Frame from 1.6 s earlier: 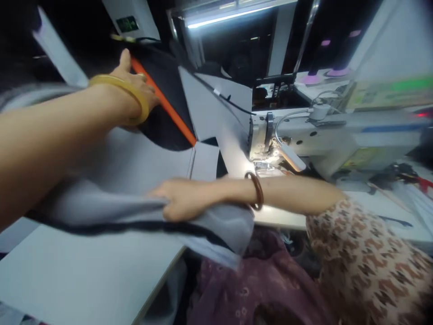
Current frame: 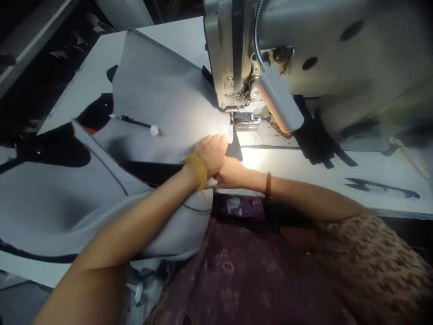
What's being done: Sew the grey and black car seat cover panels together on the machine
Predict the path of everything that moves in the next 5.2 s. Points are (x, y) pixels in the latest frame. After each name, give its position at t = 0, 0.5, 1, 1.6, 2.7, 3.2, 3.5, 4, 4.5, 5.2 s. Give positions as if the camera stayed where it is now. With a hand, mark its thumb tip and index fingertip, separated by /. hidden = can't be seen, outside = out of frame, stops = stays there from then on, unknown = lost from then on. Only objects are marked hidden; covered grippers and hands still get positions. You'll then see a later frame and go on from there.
grey and black car seat cover: (139, 158) (143, 145) (150, 136) (162, 128) (159, 123) (157, 144) (156, 145) (152, 126) (154, 140) (163, 137)
left hand: (221, 146)/(225, 146) (214, 131)/(216, 131) (223, 132)/(222, 136) (221, 135)/(219, 138) (222, 132)/(222, 134) (219, 157)/(226, 153) (222, 155)/(225, 148) (202, 133)/(206, 132) (216, 152)/(221, 144) (217, 158)/(225, 149)
right hand: (209, 183)/(207, 170) (209, 183)/(210, 144) (208, 170)/(207, 147) (227, 152)/(219, 150) (227, 172)/(217, 160) unknown

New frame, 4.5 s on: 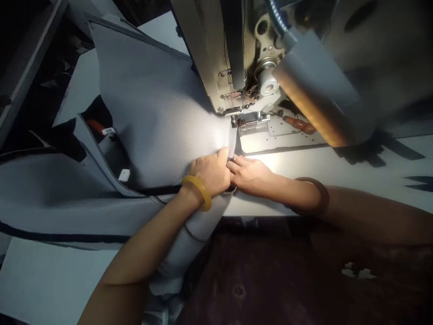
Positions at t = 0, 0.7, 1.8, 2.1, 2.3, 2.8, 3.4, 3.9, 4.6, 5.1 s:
grey and black car seat cover: (145, 167) (154, 161) (157, 157) (156, 161) (158, 159) (160, 155) (162, 155) (160, 146) (151, 135) (149, 133)
right hand: (230, 171)/(226, 171) (232, 178)/(225, 177) (237, 176)/(225, 171) (235, 175)/(229, 174) (238, 180)/(235, 182) (236, 179)/(233, 180) (235, 175)/(233, 177) (233, 162)/(230, 164) (232, 147)/(231, 149) (226, 167)/(226, 153)

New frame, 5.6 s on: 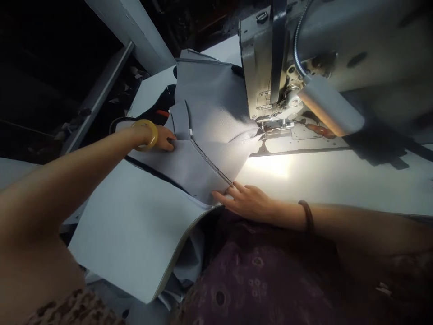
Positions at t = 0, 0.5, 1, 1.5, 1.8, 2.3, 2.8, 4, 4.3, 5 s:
grey and black car seat cover: (196, 135) (194, 141) (178, 143) (167, 143) (171, 145) (174, 134) (186, 151) (196, 149) (201, 146) (200, 146)
left hand: (175, 140)/(173, 143) (187, 164)/(195, 157) (165, 190)/(151, 187) (262, 260)/(232, 239) (259, 203)/(243, 204) (221, 165)/(232, 160) (257, 172)/(263, 158) (254, 161)/(255, 163) (253, 163)/(258, 166) (255, 154)/(257, 158)
right hand: (229, 200)/(214, 193) (236, 203)/(225, 197) (226, 210)/(226, 197) (236, 192)/(235, 185) (250, 176)/(250, 179) (260, 182)/(253, 179) (259, 179)/(257, 181) (263, 179)/(256, 173) (262, 179)/(257, 174) (262, 167)/(257, 165)

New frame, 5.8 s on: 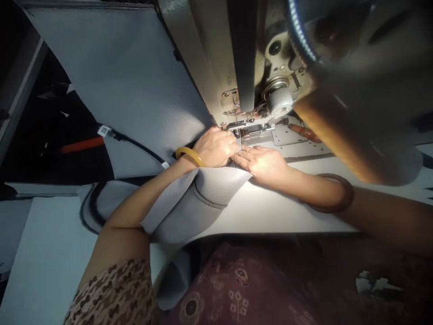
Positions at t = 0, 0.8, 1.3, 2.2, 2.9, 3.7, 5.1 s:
grey and black car seat cover: (139, 135) (144, 133) (125, 154) (125, 165) (140, 151) (143, 136) (146, 147)
left hand: (230, 149)/(230, 152) (235, 148)/(231, 152) (192, 238)/(185, 240) (219, 172)/(223, 167) (233, 150)/(236, 150) (229, 143)/(229, 148) unknown

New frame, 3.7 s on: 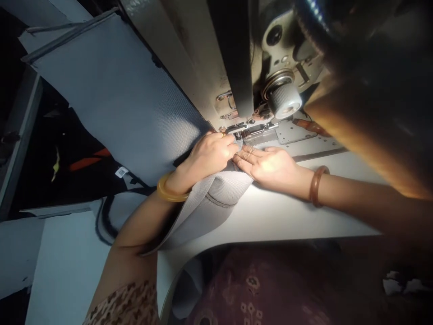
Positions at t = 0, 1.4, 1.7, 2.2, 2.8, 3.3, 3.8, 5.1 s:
grey and black car seat cover: (139, 149) (143, 160) (136, 163) (90, 214) (135, 181) (130, 174) (127, 183) (145, 151)
right hand: (245, 161)/(234, 157) (244, 172)/(236, 161) (251, 182)/(247, 161) unknown

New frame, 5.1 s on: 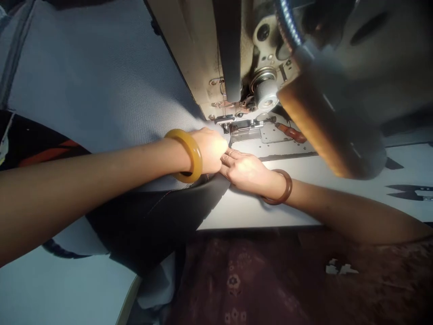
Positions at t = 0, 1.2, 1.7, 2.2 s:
grey and black car seat cover: (129, 126) (131, 138) (128, 138) (123, 149)
right hand: (225, 169)/(213, 163) (228, 159)/(222, 163) unknown

